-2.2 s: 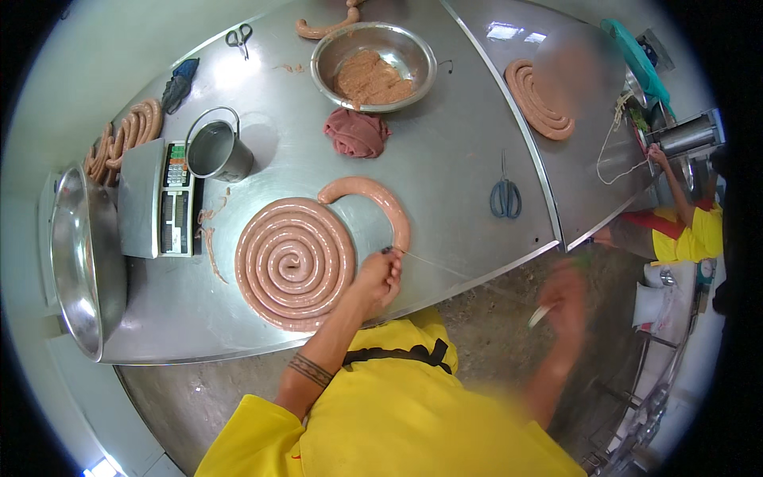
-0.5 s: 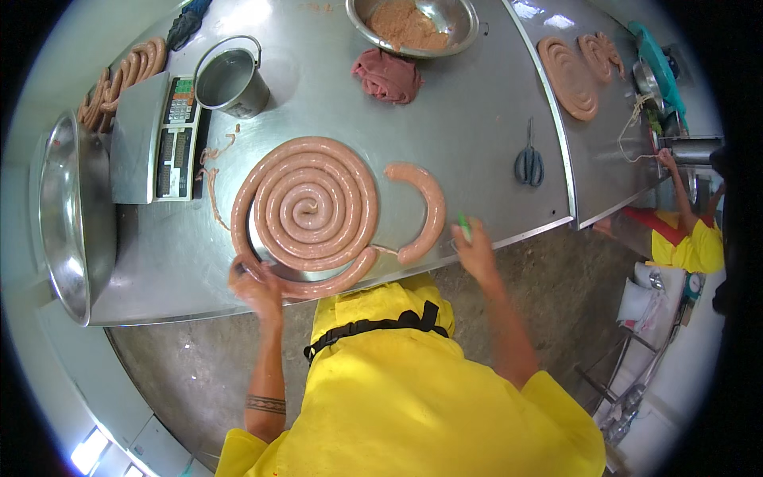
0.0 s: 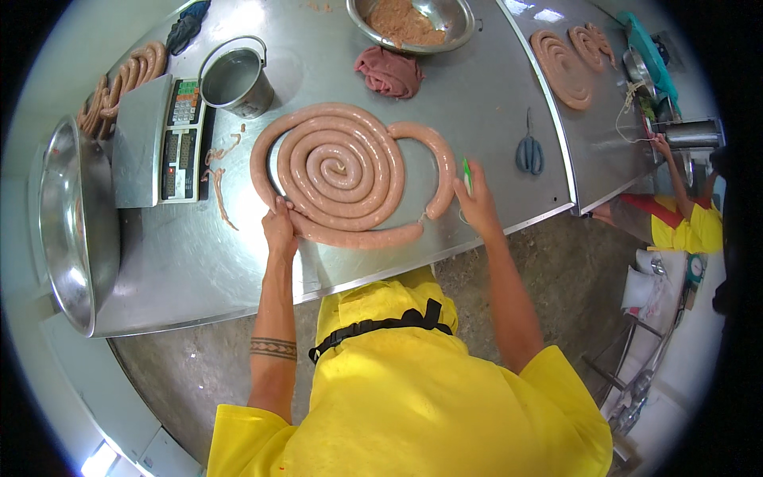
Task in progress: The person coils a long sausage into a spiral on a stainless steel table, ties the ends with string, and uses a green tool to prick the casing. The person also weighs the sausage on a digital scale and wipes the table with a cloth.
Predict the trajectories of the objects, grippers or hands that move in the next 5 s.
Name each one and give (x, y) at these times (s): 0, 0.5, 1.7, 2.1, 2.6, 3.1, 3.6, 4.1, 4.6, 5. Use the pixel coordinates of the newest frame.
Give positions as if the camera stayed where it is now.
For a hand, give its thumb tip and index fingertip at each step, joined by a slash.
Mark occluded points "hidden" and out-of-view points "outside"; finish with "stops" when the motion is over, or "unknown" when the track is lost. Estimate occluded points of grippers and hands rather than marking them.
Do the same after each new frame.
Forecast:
long spiral sausage coil: (336, 171) (342, 173) (342, 177) (341, 178) (347, 175) (340, 180) (339, 183) (339, 193) (344, 187) (325, 191)
green needle tool wound with white string: (467, 179) (516, 291) (341, 304) (256, 97) (375, 238) (255, 240) (361, 226) (274, 195) (380, 169) (249, 269)
left hand: (280, 198)/(292, 206) (285, 230)/(299, 239) (276, 229)/(286, 230) (297, 234)/(300, 247) (277, 242)/(287, 245) (278, 242)/(284, 239) (261, 248)/(271, 251) (272, 238)/(273, 244) (273, 245)/(278, 247) (258, 260)/(257, 256)
right hand: (455, 185)/(467, 168) (508, 291)/(517, 279) (349, 307)/(344, 307) (240, 78)/(237, 79) (358, 223)/(351, 208) (258, 226)/(253, 210) (335, 215)/(326, 191) (281, 192)/(278, 188) (366, 136)/(360, 137) (253, 258)/(248, 254)

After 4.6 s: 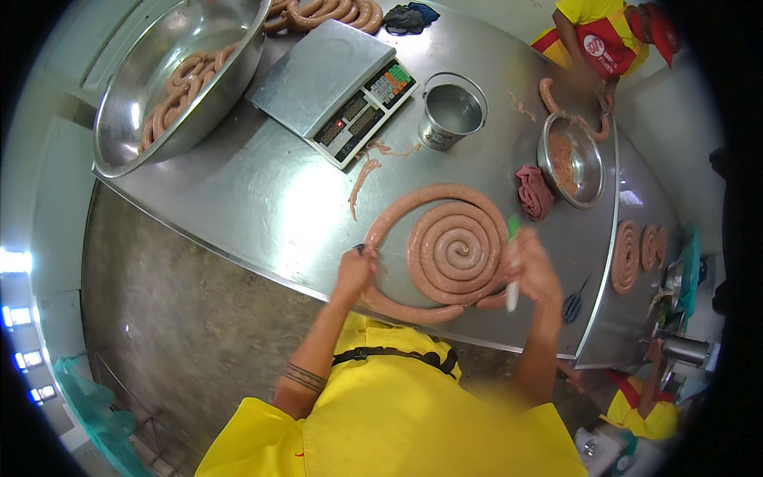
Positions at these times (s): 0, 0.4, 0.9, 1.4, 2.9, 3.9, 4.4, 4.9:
long spiral sausage coil: (457, 250) (459, 248) (456, 253) (456, 250) (450, 253) (440, 247) (463, 269) (478, 272)
pair of tied sausage links: hidden hidden hidden hidden (477, 306) (476, 197) (491, 210) (507, 220)
green needle tool wound with white string: (513, 262) (358, 261) (495, 276) (383, 240) (516, 295) (554, 253) (507, 407) (515, 294)
left hand: (367, 252)/(367, 255) (360, 258)/(359, 253) (369, 249)/(367, 254) (371, 264)/(372, 265) (395, 288)/(397, 300) (447, 312)/(445, 303) (496, 305)/(492, 316) (499, 290)/(496, 286)
right hand: (521, 237)/(513, 233) (371, 256)/(366, 249) (496, 253)/(487, 246) (399, 231)/(396, 221) (520, 278)/(518, 273) (547, 253)/(548, 255) (513, 393)/(506, 393) (511, 299)/(517, 287)

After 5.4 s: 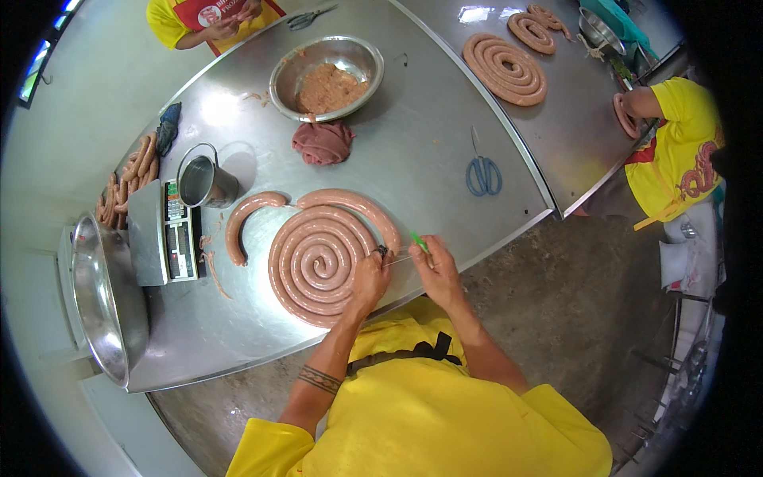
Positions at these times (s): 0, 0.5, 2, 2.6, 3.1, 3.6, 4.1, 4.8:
green needle tool wound with white string: (423, 249) (635, 241) (605, 266) (407, 238) (526, 309) (406, 239) (557, 272) (416, 238)
left hand: (391, 255)/(385, 264) (395, 260)/(394, 269) (384, 244)/(384, 253) (383, 245)/(390, 250) (382, 241)/(386, 245) (394, 247)/(396, 257) (394, 258)/(391, 270) (376, 257)/(377, 252)
right hand: (415, 250)/(411, 244) (636, 225)/(625, 224) (601, 259)/(590, 256) (398, 247)/(396, 242) (523, 286)/(520, 287) (407, 243)/(407, 227) (570, 248)/(563, 252) (418, 253)/(416, 236)

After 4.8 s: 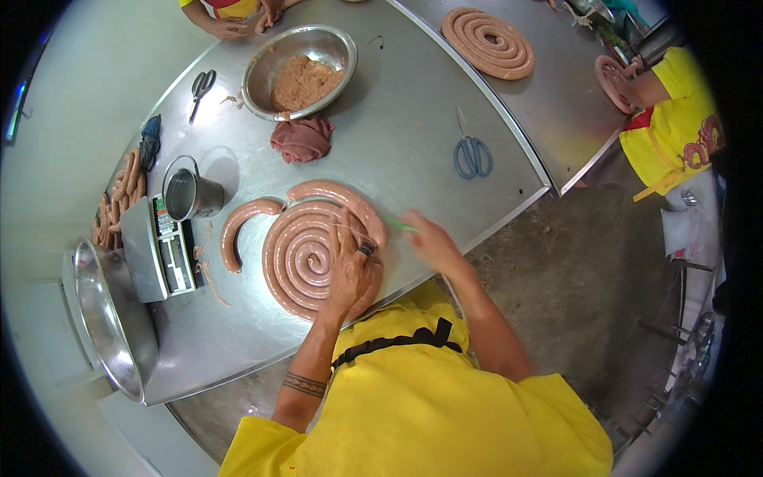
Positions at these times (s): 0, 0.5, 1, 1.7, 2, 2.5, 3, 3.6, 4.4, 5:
pair of tied sausage links: (285, 203) (287, 203) (288, 204) (289, 200) (288, 201) (289, 202) (294, 196) (187, 280) (127, 249) (179, 279)
green needle tool wound with white string: (407, 228) (412, 255) (578, 271) (475, 166) (458, 307) (424, 284) (465, 189) (433, 206) (444, 196) (287, 233)
blue-handled scissors: (471, 150) (471, 150) (471, 150) (466, 159) (436, 298) (395, 289) (444, 195) (443, 173) stops
left hand: (366, 252)/(367, 247) (386, 246)/(393, 255) (373, 248)/(368, 258) (376, 284)/(380, 289) (373, 286)/(378, 294) (362, 272)/(364, 281) (308, 209)/(296, 198) (171, 268)/(167, 255) (127, 265)/(126, 259) (164, 274)/(162, 269)
right hand: (410, 243)/(407, 226) (406, 260)/(402, 252) (598, 254)/(593, 256) (465, 177)/(477, 168) (449, 299)/(448, 309) (409, 296)/(418, 299) (450, 197)/(466, 193) (421, 205)/(430, 197) (439, 198)/(446, 192) (280, 252)/(288, 243)

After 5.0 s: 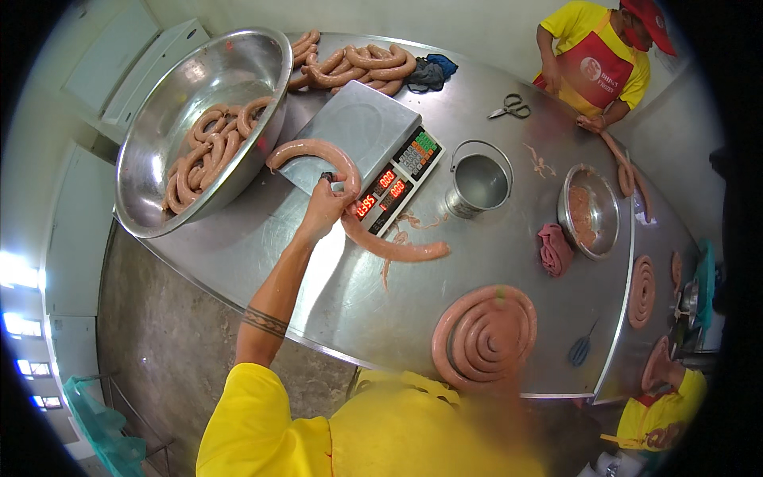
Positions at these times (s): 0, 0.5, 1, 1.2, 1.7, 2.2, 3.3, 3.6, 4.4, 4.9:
long spiral sausage coil: (486, 339) (486, 339) (486, 339) (486, 339) (486, 339) (486, 339) (486, 339) (486, 339) (489, 336) (514, 301)
pair of tied sausage links: (349, 205) (338, 215) (334, 219) (326, 219) (327, 176) (346, 138) (326, 186) (205, 130) hidden hidden
green needle tool wound with white string: (501, 298) (413, 273) (410, 249) (405, 260) (383, 149) (493, 203) hidden hidden (526, 349) (561, 349)
left hand: (353, 189)/(344, 177) (329, 160)/(294, 153) (350, 163)/(338, 133) (342, 163)/(336, 136) (330, 133)/(329, 117) (339, 116)/(333, 110) (307, 172)/(329, 155) (197, 117)/(207, 106) (382, 298)/(381, 290) (468, 296)/(467, 309)
right hand: (485, 305)/(487, 301) (405, 243)/(415, 263) (394, 233)/(406, 237) (388, 241)/(392, 247) (354, 136)/(362, 146) (480, 176)/(470, 179) (531, 350)/(539, 348) (529, 351)/(537, 349) (509, 346)/(527, 342) (561, 341)/(561, 333)

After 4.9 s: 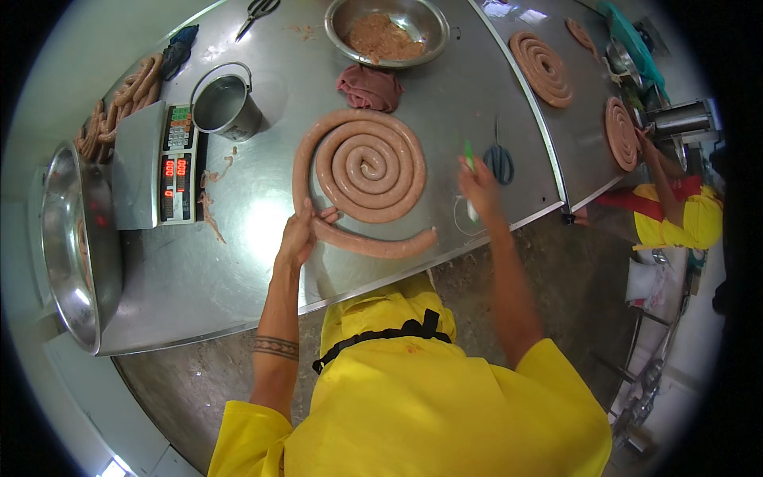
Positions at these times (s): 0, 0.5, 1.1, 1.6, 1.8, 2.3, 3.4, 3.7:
long spiral sausage coil: (367, 167) (366, 174) (355, 178) (363, 177) (351, 182) (351, 182) (347, 189) (344, 194)
green needle tool wound with white string: (471, 179) (292, 297) (457, 241) (303, 320) (243, 175) (476, 177) (347, 220) (292, 227)
left hand: (307, 199)/(325, 209) (298, 236)/(313, 234) (325, 243)/(333, 257) (285, 236)/(310, 232) (287, 249)/(319, 244) (293, 241)/(303, 243) (283, 250)/(283, 246) (297, 248)/(299, 253)
right hand: (462, 170)/(459, 162) (306, 301)/(295, 298) (451, 222)/(437, 222) (294, 310)/(290, 318) (242, 168)/(235, 173) (471, 157)/(458, 152) (337, 225)/(330, 209) (291, 236)/(287, 227)

